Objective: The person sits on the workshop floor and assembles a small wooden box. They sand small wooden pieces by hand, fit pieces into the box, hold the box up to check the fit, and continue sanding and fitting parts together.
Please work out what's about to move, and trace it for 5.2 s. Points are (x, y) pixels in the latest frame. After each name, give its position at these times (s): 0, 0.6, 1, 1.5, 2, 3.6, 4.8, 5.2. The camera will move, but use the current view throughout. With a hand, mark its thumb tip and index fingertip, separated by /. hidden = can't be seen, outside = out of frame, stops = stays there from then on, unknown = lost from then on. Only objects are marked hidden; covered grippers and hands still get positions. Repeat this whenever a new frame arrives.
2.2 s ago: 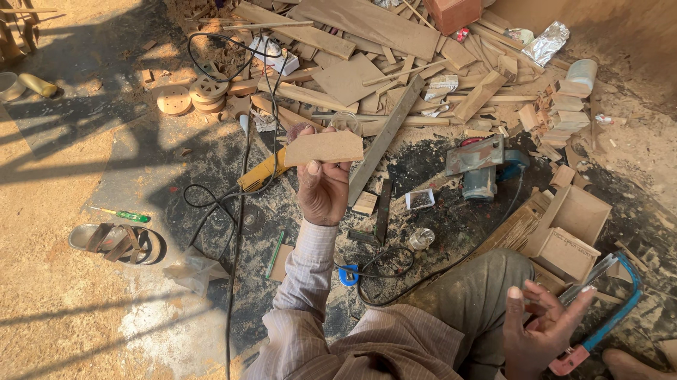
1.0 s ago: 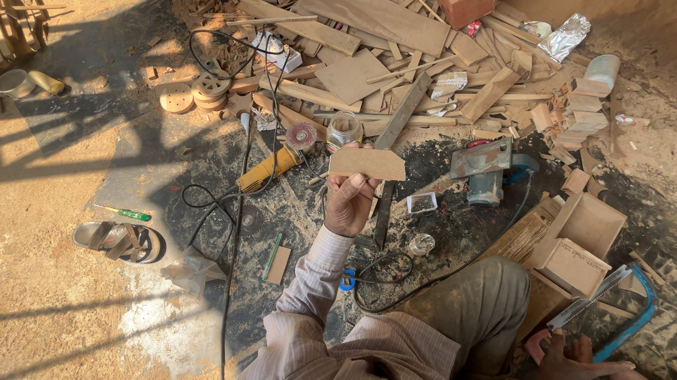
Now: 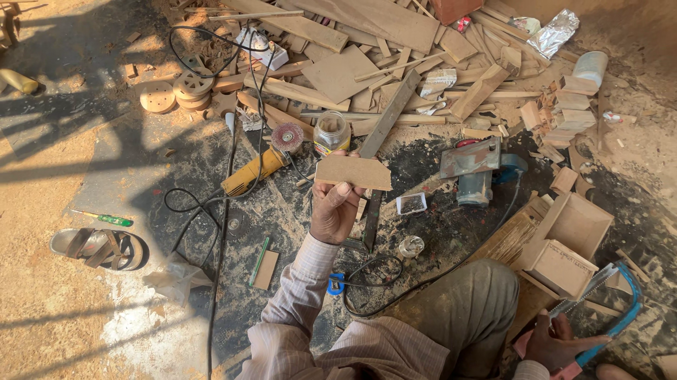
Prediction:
flat wooden panel with clipped corners: (353, 172) (362, 165) (367, 160) (371, 158) (367, 158) (440, 181) (655, 330) (658, 332)
truck-shaped wooden box assembly: (568, 245) (568, 245) (568, 245) (568, 245) (577, 241) (599, 340) (503, 341) (499, 343)
left hand: (345, 187)/(341, 152) (355, 179)/(351, 147) (360, 172)/(355, 142) (364, 171)/(358, 141) (360, 170)/(353, 142) (434, 197)/(425, 164) (650, 342)/(650, 300) (642, 342)/(641, 301)
right hand: (545, 309)/(617, 340) (564, 300)/(641, 338) (552, 280)/(621, 303) (549, 274)/(619, 288) (539, 265)/(608, 281) outside outside outside

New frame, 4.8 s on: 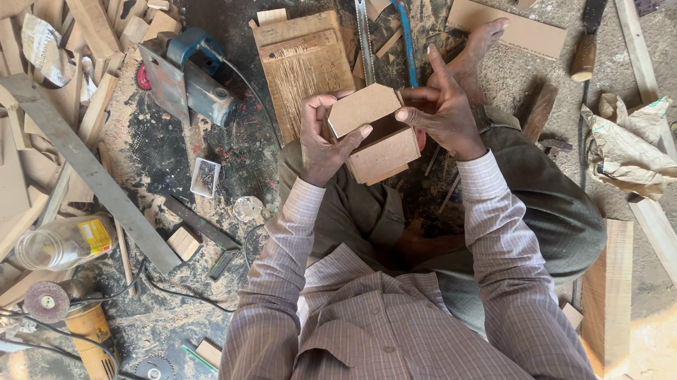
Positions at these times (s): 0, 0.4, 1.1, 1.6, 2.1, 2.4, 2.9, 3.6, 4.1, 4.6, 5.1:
flat wooden panel with clipped corners: (365, 109) (365, 113) (368, 118) (369, 121) (363, 121) (363, 124) (364, 126) (366, 127) (369, 134) (379, 133) (381, 139)
truck-shaped wooden box assembly: (378, 142) (377, 146) (378, 150) (379, 153) (371, 154) (371, 158) (371, 158) (373, 160) (377, 167) (384, 173) (387, 177)
left hand: (368, 130)/(335, 102) (367, 132)/(336, 105) (362, 144)/(339, 114) (353, 148)/(335, 118) (341, 151)/(328, 127) (340, 152)/(328, 129) (340, 152)/(328, 131) (332, 165)/(330, 134) (331, 177)/(338, 160) (379, 170)/(382, 137) (385, 169)/(400, 149)
right hand: (402, 114)/(437, 48) (396, 122)/(420, 45) (398, 121)/(426, 53) (396, 126)/(426, 58) (398, 125)/(422, 57) (400, 129)/(422, 67) (403, 133)/(421, 71) (407, 131)/(423, 72) (408, 140)/(424, 79) (405, 144)/(423, 85) (409, 147)/(431, 88)

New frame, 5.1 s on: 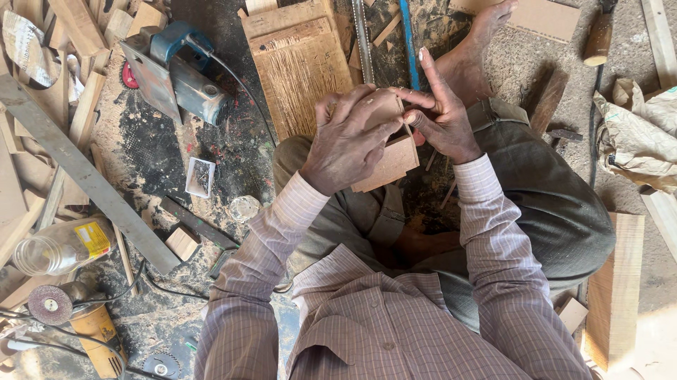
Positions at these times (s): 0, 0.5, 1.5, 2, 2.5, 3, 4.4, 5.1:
flat wooden panel with clipped corners: (379, 108) (370, 113) (372, 111) (322, 89) (273, 31) (265, 29) hidden hidden
truck-shaped wooden box assembly: (385, 148) (384, 144) (382, 142) (331, 123) (294, 89) (289, 86) (390, 93) (389, 82)
blue hacksaw with pink handle: (386, 46) hidden hidden (384, 61) outside outside stops
left hand: (383, 140)/(398, 116) (347, 149)/(328, 116) (371, 183)/(322, 114) (329, 162)/(275, 86) (287, 91)/(226, 14) (274, 81)/(219, 16) (418, 151)/(450, 92) (414, 141)/(448, 77)
right hand: (408, 116)/(431, 51) (415, 113)/(445, 51) (414, 116)/(445, 56) (403, 140)/(412, 99) (395, 7)/outside outside (488, 168)/(522, 160) (476, 157)/(507, 144)

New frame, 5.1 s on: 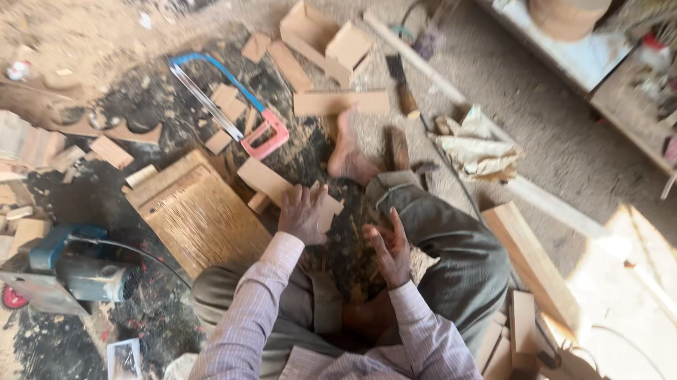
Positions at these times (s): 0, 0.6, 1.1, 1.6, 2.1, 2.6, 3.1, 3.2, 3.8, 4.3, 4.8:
left hand: (324, 240)/(323, 184) (247, 228)/(241, 233) (233, 215)/(227, 217) (236, 211)/(231, 215) (233, 209)/(232, 223) (233, 206)/(232, 226) (235, 211)/(230, 214) (237, 212)/(232, 214) (235, 205)/(236, 215) (242, 212)/(236, 213) (241, 213)/(240, 214)
right hand: (374, 233)/(393, 210) (459, 48)/(474, 4) outside outside outside outside outside (399, 53)/(413, 11) (404, 183)/(418, 159) (405, 186)/(421, 164) (402, 187)/(420, 165)

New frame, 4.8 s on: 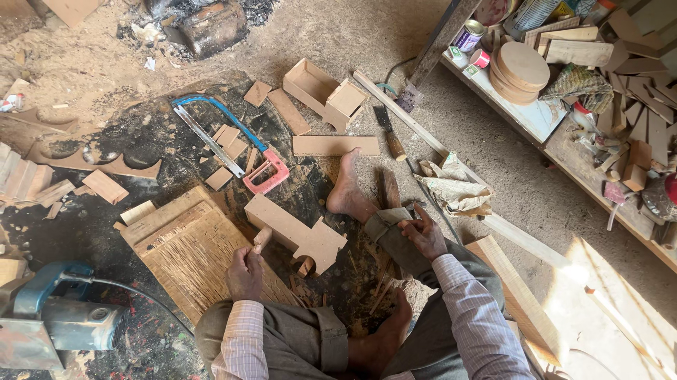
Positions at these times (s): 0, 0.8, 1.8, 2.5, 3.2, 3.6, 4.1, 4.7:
left hand: (255, 249)/(253, 251) (252, 247)/(251, 261) (252, 246)/(247, 255) (252, 248)/(247, 257) (256, 246)/(248, 252) (263, 262)/(254, 271) (257, 255)/(251, 256) (264, 257)/(256, 259)
right hand: (404, 224)/(416, 204) (407, 224)/(420, 205) (407, 224)/(420, 204) (409, 226)/(422, 206) (462, 219)/(457, 201) outside (301, 194)/(296, 179) (322, 198)/(313, 185)

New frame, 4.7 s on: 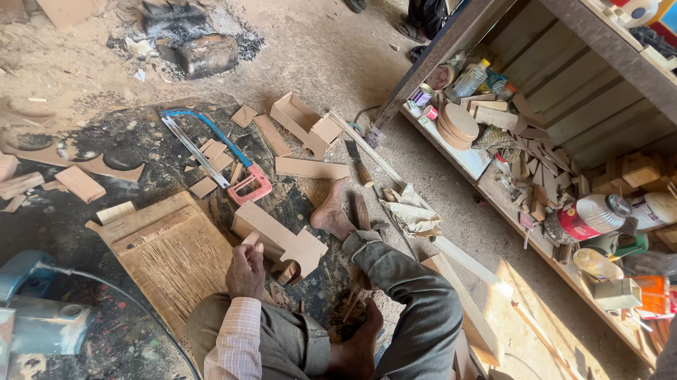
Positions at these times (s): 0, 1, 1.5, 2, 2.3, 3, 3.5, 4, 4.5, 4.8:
left hand: (261, 246)/(250, 249) (264, 258)/(253, 260) (271, 260)/(259, 262) (282, 283)/(268, 285) (307, 292)/(300, 287) (348, 289)/(356, 303) (352, 300)/(349, 295) (348, 295)/(350, 302) (351, 287)/(356, 309) (367, 293)/(374, 293)
right hand: (324, 190)/(313, 182) (603, 298)/(562, 267) (607, 242)/(567, 221) (366, 284)/(366, 287) (376, 292)/(358, 291) (369, 337)/(349, 309) (365, 337)/(363, 304) (373, 332)/(360, 300) (371, 342)/(352, 310) (383, 313)/(353, 296)

